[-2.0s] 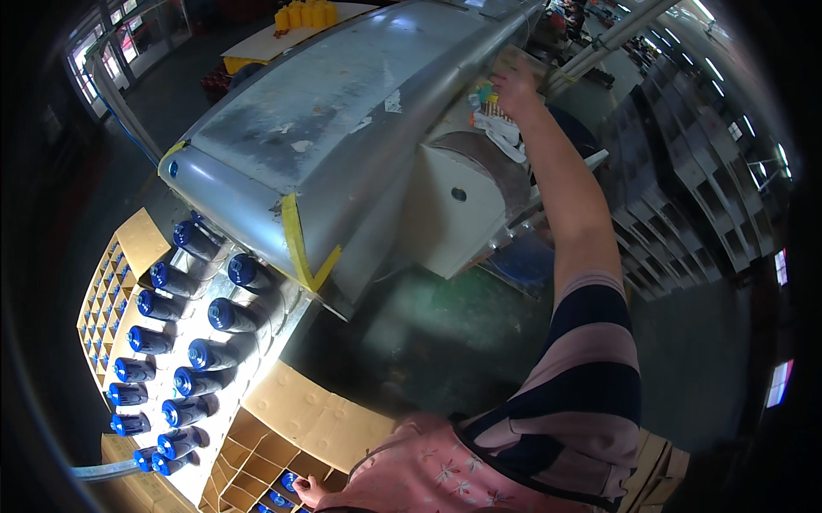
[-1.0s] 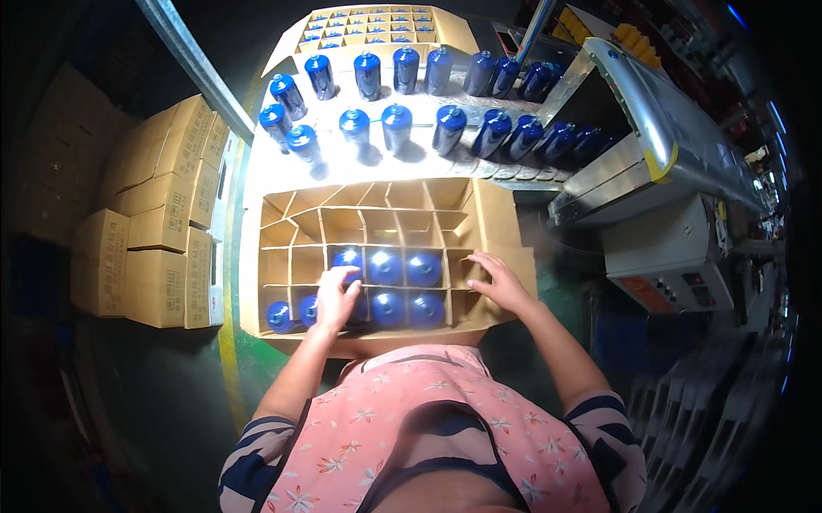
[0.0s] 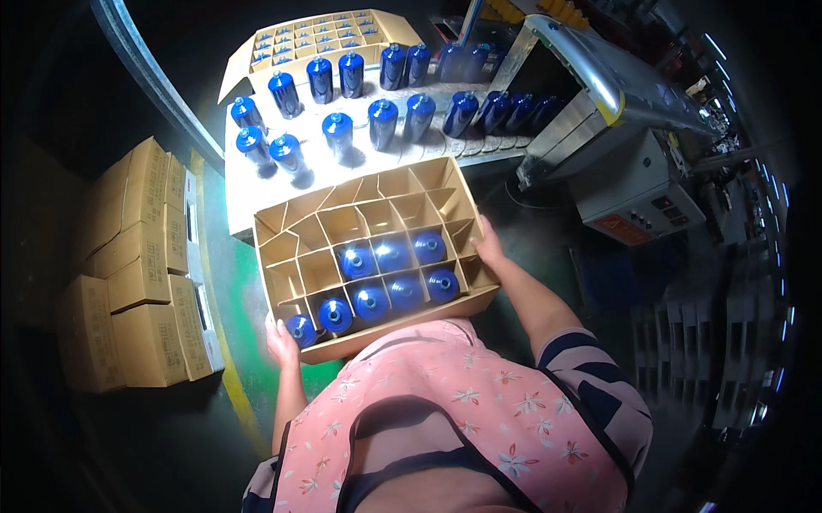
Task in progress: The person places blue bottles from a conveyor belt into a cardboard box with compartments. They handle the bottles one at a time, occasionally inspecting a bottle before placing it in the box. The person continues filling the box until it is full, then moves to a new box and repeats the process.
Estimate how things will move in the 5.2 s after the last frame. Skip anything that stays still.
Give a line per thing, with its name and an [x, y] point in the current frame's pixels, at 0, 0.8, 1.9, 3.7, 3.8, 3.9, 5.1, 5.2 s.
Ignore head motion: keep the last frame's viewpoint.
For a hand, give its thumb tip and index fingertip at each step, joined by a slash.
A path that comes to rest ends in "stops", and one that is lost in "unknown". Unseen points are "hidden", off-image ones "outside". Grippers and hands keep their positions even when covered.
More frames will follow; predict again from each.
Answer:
cardboard box with dividers: [369, 256] [362, 249] [371, 239] [394, 223] [394, 223] [394, 223] [380, 243] [382, 238]
blue bottle: [301, 330] [301, 330] [301, 330] [316, 287] [315, 287] [318, 291] [281, 288] [279, 272]
left hand: [280, 322]/[270, 311] [274, 312]/[264, 306] [288, 315]/[282, 299] [333, 306]/[314, 278] [334, 305]/[315, 278] [336, 303]/[315, 279] [262, 290]/[253, 274] [255, 273]/[245, 253]
right hand: [471, 239]/[482, 215] [423, 251]/[421, 237] [418, 243]/[421, 228] [421, 235]/[424, 222] [422, 236]/[424, 222] [420, 239]/[422, 225] [474, 211]/[482, 202] [475, 210]/[479, 204]

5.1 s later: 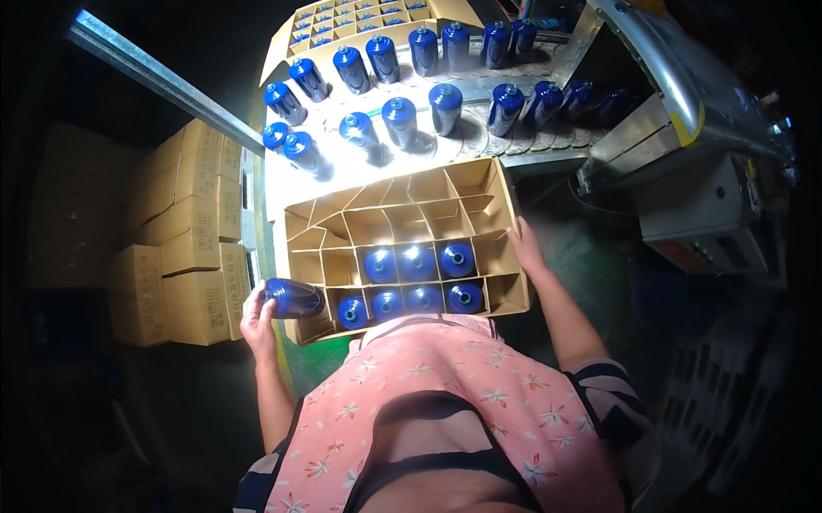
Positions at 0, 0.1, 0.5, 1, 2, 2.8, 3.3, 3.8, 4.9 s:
cardboard box with dividers: [401, 254] [403, 249] [404, 246] [404, 234] [409, 226] [442, 223] [418, 220] [399, 227] [394, 242]
blue bottle: [290, 299] [283, 290] [277, 204] [392, 29] [429, 70] stops
blue bottle: [353, 312] [353, 312] [353, 312] [353, 312] [353, 312] hidden hidden hidden [337, 295]
left hand: [270, 302]/[262, 285] [257, 293]/[248, 272] [235, 204]/[230, 181] [377, 13]/[377, 1] [361, 125]/[362, 118] [464, 89]/[462, 84] [405, 172]/[411, 167] [342, 277]/[351, 265] [327, 301]/[326, 283]
right hand: [511, 227]/[522, 215] [512, 226]/[519, 217] [508, 226]/[517, 217] [505, 222]/[515, 213] [508, 220]/[515, 212] [498, 214]/[506, 210] [495, 215]/[504, 209] [494, 217]/[501, 214] [509, 228]/[513, 223]

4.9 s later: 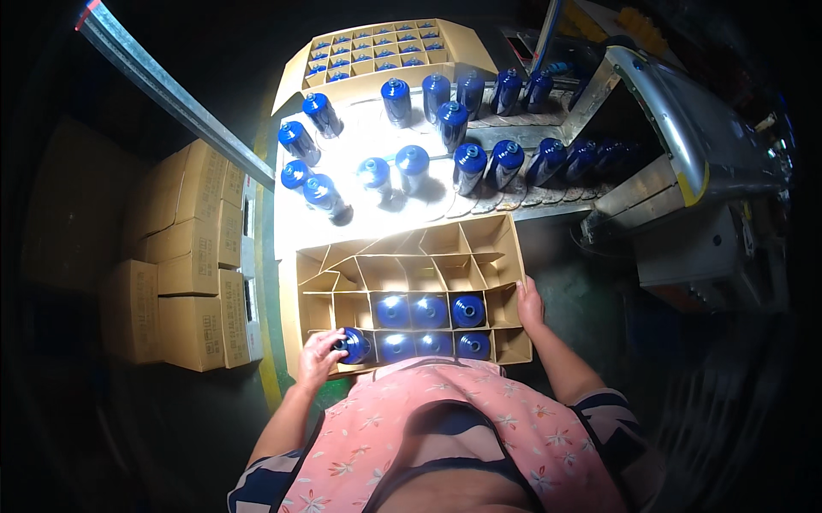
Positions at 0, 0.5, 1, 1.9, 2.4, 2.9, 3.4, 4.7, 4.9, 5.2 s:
cardboard box with dividers: [408, 295] [414, 297] [413, 287] [422, 283] [429, 290] [406, 299] [401, 299] stops
blue bottle: [352, 345] [289, 105] [309, 108] hidden hidden hidden hidden hidden hidden hidden
left hand: [345, 353]/[343, 336] [262, 102]/[255, 93] [303, 96]/[294, 93] [379, 157]/[384, 144] [353, 231]/[353, 216] [300, 319]/[301, 312] [298, 320]/[301, 317] [301, 325]/[303, 329] [298, 327]/[300, 333] [300, 323]/[301, 325]
right hand: [519, 282]/[522, 276] [519, 281]/[521, 275] [517, 279]/[518, 271] [500, 268]/[509, 263] [505, 272]/[514, 267] [501, 289]/[512, 282] [501, 289]/[511, 285] [510, 297]/[520, 293] stops

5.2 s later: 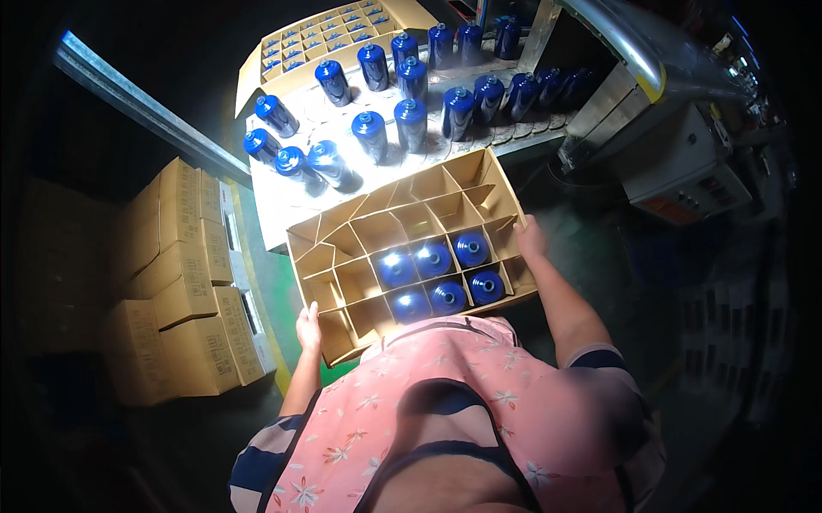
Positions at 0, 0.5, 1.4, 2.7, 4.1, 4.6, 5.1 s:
cardboard box with dividers: [408, 254] [417, 246] [411, 234] [412, 242] [424, 243] [424, 234] [426, 232]
blue bottle: [396, 268] [396, 268] [396, 268] [394, 257] [378, 134] [401, 115] [401, 115]
left hand: [310, 303]/[312, 307] [344, 222]/[344, 215] [296, 245]/[285, 233] [373, 261]/[375, 249] [374, 123]/[369, 110] [368, 115]/[355, 103] [389, 115]/[380, 107]

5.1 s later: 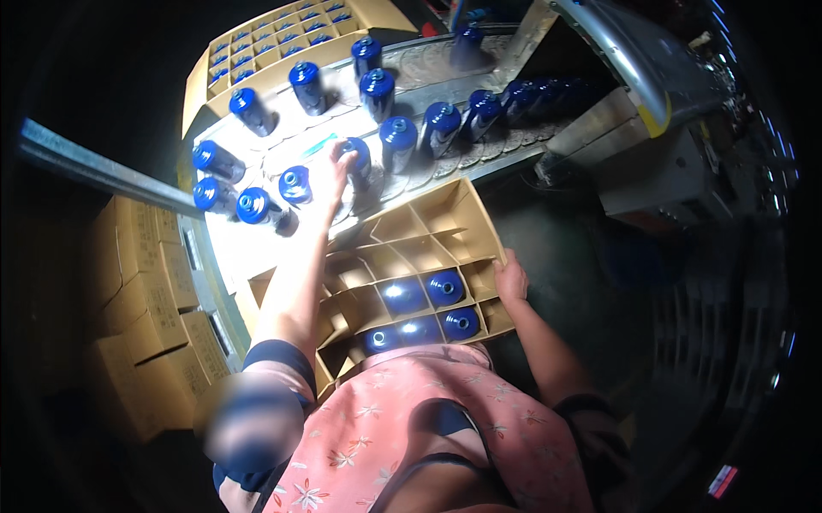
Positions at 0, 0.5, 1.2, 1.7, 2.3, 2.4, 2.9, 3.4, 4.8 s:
cardboard box with dividers: [398, 280] [401, 290] [376, 311] [371, 329] [383, 308] [384, 307] [372, 305] [349, 294] [354, 266]
blue bottle: [378, 95] [378, 95] [378, 95] [378, 95] [378, 95] [378, 95] [378, 95] [378, 95] [348, 61]
blue bottle: [444, 287] [444, 287] [444, 287] [444, 287] [440, 303] [438, 302] [431, 254] [307, 43] [263, 89]
left hand: [351, 154]/[339, 142] [271, 258]/[261, 242] [266, 338]/[262, 335] [272, 347]/[267, 342] [256, 312]/[249, 305] [258, 294]/[248, 291] [248, 289]/[244, 287] [239, 285]/[234, 269] [240, 283]/[238, 260]
right hand: [494, 263]/[502, 253] [485, 263]/[493, 257] [479, 280]/[488, 269] [456, 308]/[460, 287] [446, 321]/[439, 304] [442, 317]/[436, 298] [452, 224]/[455, 208] [303, 28]/[314, 18] [337, 43]/[343, 38]

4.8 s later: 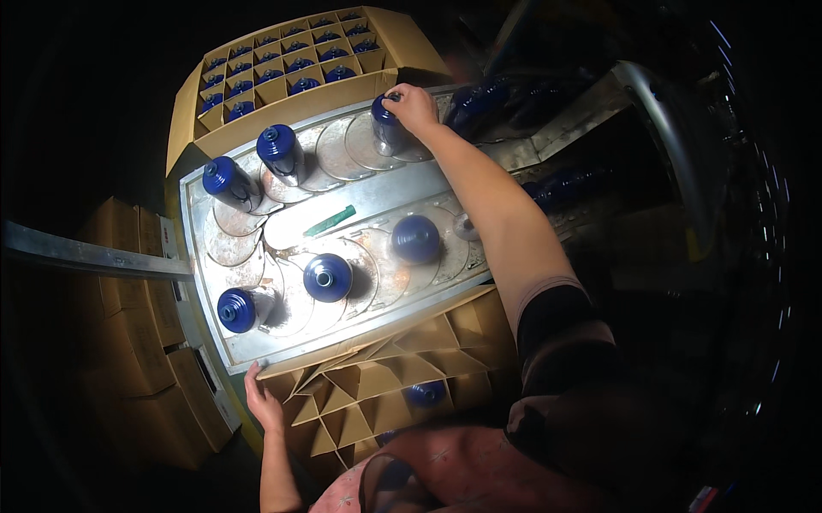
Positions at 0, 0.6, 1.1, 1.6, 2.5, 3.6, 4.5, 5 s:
cardboard box with dividers: [392, 378] [392, 372] [394, 387] [425, 414] [436, 392] [441, 375] [441, 371] [458, 385]
blue bottle: [389, 123] [349, 130] [349, 130] hidden hidden hidden hidden hidden
blue bottle: [425, 392] [425, 392] [425, 392] [425, 392] [435, 398] [380, 132] [379, 127] hidden
left hand: [264, 391]/[259, 369] [266, 389]/[262, 368] [264, 396]/[261, 377] [293, 402]/[290, 391] [456, 438]/[463, 422] [393, 125]/[379, 104] [416, 114]/[406, 89] [490, 234]/[487, 217]
right hand: [383, 104]/[390, 96] [417, 97]/[427, 89] [400, 119]/[405, 100] [543, 344]/[542, 333] [541, 352]/[531, 349] stops

